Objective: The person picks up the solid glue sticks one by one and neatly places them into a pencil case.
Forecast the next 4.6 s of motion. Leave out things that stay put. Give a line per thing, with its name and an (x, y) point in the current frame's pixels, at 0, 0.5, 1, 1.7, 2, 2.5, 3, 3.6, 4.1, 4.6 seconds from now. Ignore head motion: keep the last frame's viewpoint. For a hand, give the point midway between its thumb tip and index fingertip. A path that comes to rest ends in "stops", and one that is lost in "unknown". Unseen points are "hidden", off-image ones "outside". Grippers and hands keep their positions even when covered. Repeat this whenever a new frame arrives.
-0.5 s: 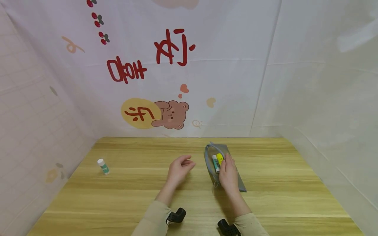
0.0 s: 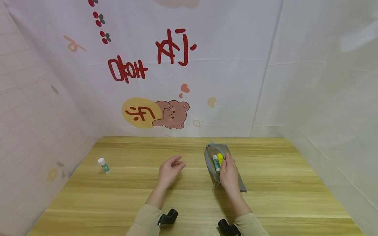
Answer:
left hand: (183, 161) (168, 160) (151, 162) (131, 164) (122, 164) (104, 165) (97, 162) (96, 162) (100, 162) (103, 163)

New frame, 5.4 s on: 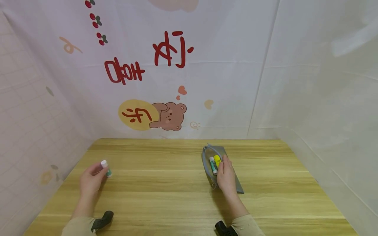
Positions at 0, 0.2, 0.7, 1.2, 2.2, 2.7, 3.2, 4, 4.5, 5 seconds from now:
green and white glue stick: (106, 168) (110, 169) (122, 166) (136, 163) (161, 159) (177, 158) (191, 159) (205, 160) (208, 162) (211, 164)
left hand: (105, 167) (109, 167) (121, 164) (134, 160) (161, 155) (177, 154) (191, 155) (205, 156) (208, 157) (208, 159)

